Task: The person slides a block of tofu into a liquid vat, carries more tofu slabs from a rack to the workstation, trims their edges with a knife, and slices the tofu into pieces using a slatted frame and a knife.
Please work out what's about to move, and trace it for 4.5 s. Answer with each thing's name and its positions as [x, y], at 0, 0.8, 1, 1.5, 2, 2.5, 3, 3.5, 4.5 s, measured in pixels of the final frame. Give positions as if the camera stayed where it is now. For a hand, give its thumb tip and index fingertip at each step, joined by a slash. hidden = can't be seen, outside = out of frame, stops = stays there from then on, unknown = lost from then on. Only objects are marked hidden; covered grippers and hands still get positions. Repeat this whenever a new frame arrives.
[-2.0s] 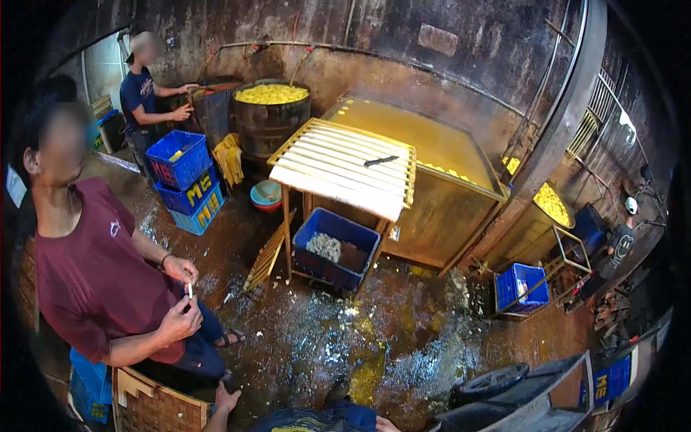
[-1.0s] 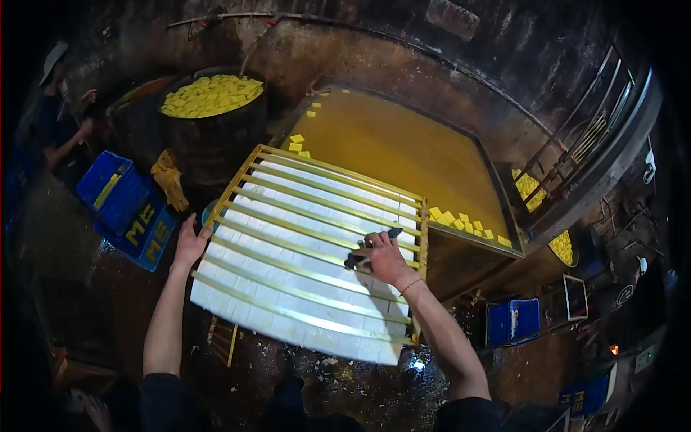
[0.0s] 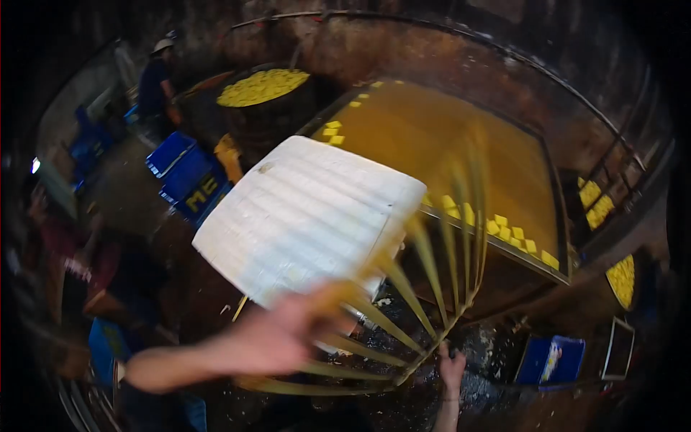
black-handled knife: hidden hidden hidden [413, 293] [231, 273] [272, 169] [276, 165] [267, 167] [304, 172]
yellow slatted frame: [405, 302] [371, 328] stops
left hand: [332, 321]/[346, 278] [256, 393]/[240, 377] [232, 394]/[213, 384] [186, 223]/[185, 217] [216, 247]/[219, 246] [243, 157]/[249, 157] [259, 151]/[273, 160] [259, 152]/[274, 159] [206, 225]/[213, 220]
right hand: [446, 340]/[445, 343] [383, 334]/[386, 337] [381, 328]/[384, 332] [417, 297]/[424, 291] [215, 263]/[224, 256] [257, 159]/[260, 158] [263, 150]/[267, 156] [255, 150]/[257, 156] [266, 165]/[283, 165]

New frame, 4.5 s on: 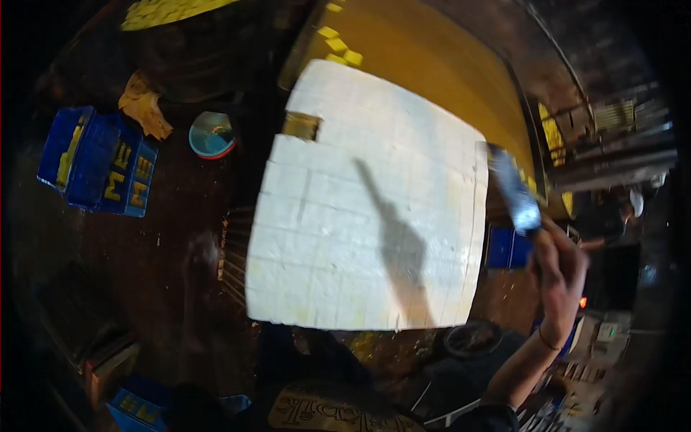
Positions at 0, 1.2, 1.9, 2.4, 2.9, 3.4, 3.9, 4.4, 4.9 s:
grid-cut white tofu slab: [367, 200] [367, 200] [367, 200] [377, 203] [412, 151] [445, 123] [463, 123] [465, 98] hidden
stained wooden board: hidden hidden hidden hidden hidden hidden [468, 141] [477, 95] [437, 36]
small white tofu cube: hidden hidden [478, 312] [471, 292] [511, 234] [527, 175] [533, 142] [496, 66] hidden
left hand: [193, 246]/[200, 232] [247, 364]/[228, 355] [207, 296]/[194, 275] [239, 272]/[261, 252] [299, 175]/[322, 160] [380, 103]/[392, 99] [350, 118]/[337, 97] [281, 179]/[275, 158] [284, 173]/[270, 157]
right hand: [540, 233]/[535, 218] [461, 296]/[463, 287] [482, 311]/[481, 300] [453, 303]/[448, 286] [487, 253]/[484, 238] [514, 196]/[513, 191] [533, 158]/[533, 156] [513, 73]/[511, 76] [406, 34]/[425, 26]

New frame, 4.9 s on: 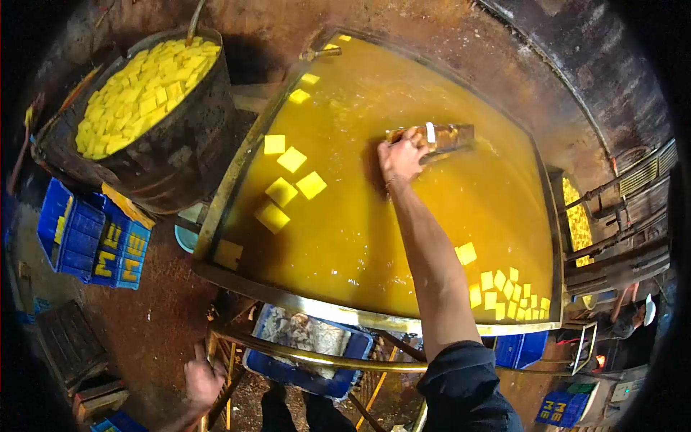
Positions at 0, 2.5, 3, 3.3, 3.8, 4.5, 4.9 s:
stained wooden board: [432, 140] outside hidden hidden hidden hidden hidden
left hand: [213, 360]/[199, 339] outside unknown
right hand: [386, 143]/[416, 125] outside unknown

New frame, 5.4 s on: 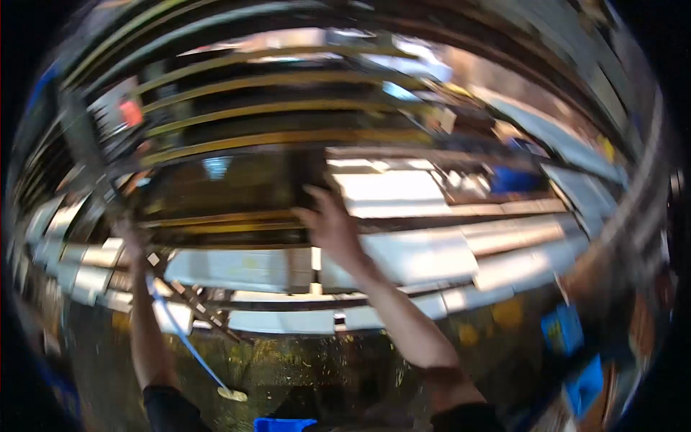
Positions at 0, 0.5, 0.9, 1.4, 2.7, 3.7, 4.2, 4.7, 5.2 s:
stained wooden board: [227, 194] [261, 194] hidden hidden hidden hidden hidden hidden hidden
uncut white tofu slab on a board: [516, 254] [516, 254] [516, 254] [520, 249] [495, 257] outside hidden hidden hidden
left hand: [146, 213]/[138, 205] [281, 310]/[265, 299] [449, 304]/[439, 297] [471, 265]/[463, 262] [456, 272]/[449, 271] outside unknown
right hand: [298, 212]/[309, 188] [461, 317]/[462, 312] [534, 286]/[533, 287] [537, 267]/[529, 268] [516, 243]/[510, 246] outside unknown

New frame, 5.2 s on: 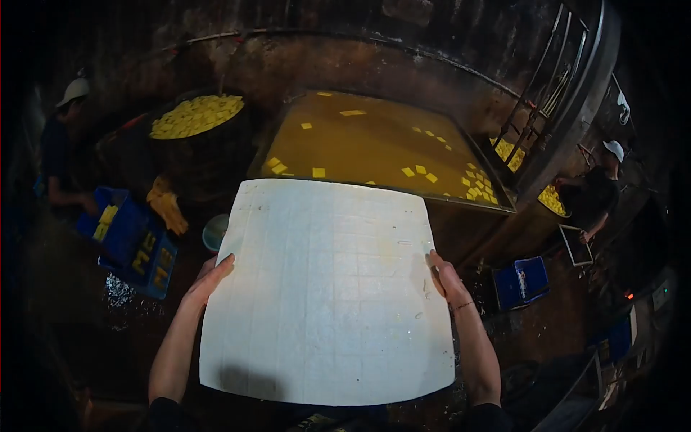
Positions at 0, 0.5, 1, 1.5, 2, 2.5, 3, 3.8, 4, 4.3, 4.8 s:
black-handled knife: hidden hidden [433, 279] [479, 234] [310, 272] [231, 320] [267, 319] [401, 331] [412, 326] [405, 346] [445, 281]
uncut white tofu slab on a board: [327, 289] [322, 243] [324, 248] [314, 249] [320, 240] stops
left hand: [233, 255]/[237, 252] [247, 203]/[249, 209] [210, 269]/[190, 268] [309, 311]/[291, 315] [329, 293]/[298, 311] [233, 315]/[222, 310] [227, 306]/[224, 303] [353, 323]/[349, 323] [374, 323]/[376, 321] [356, 322]/[364, 315] [255, 268]/[250, 260]
right hand: [432, 248]/[419, 261] [401, 213]/[395, 223] [419, 276]/[424, 278] [480, 251]/[477, 245] [330, 291]/[323, 278] [240, 325]/[240, 319] [276, 325]/[276, 321] [406, 336]/[399, 330] [423, 331]/[416, 326] [418, 350]/[415, 345] [447, 294]/[444, 290]

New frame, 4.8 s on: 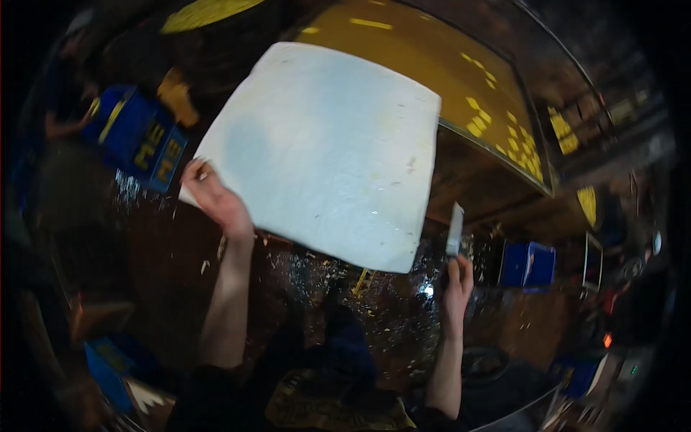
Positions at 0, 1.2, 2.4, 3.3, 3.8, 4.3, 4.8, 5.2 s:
black-handled knife: [455, 240] [446, 128] [477, 278] [297, 180] [243, 59] [253, 57] [207, 124] [187, 198]
left hand: [220, 168]/[217, 158] [448, 116]/[440, 109] [474, 217]/[465, 222] [207, 184]/[213, 191] [258, 64]/[266, 55] [271, 51]/[278, 46] [234, 94]/[240, 95] [203, 156]/[211, 164]
right hand: [451, 257]/[450, 251] [443, 143]/[448, 135] [466, 311]/[478, 294] [277, 213]/[295, 202] [238, 67]/[245, 63] [245, 66]/[250, 64] [197, 134]/[202, 128] [173, 214]/[181, 202]

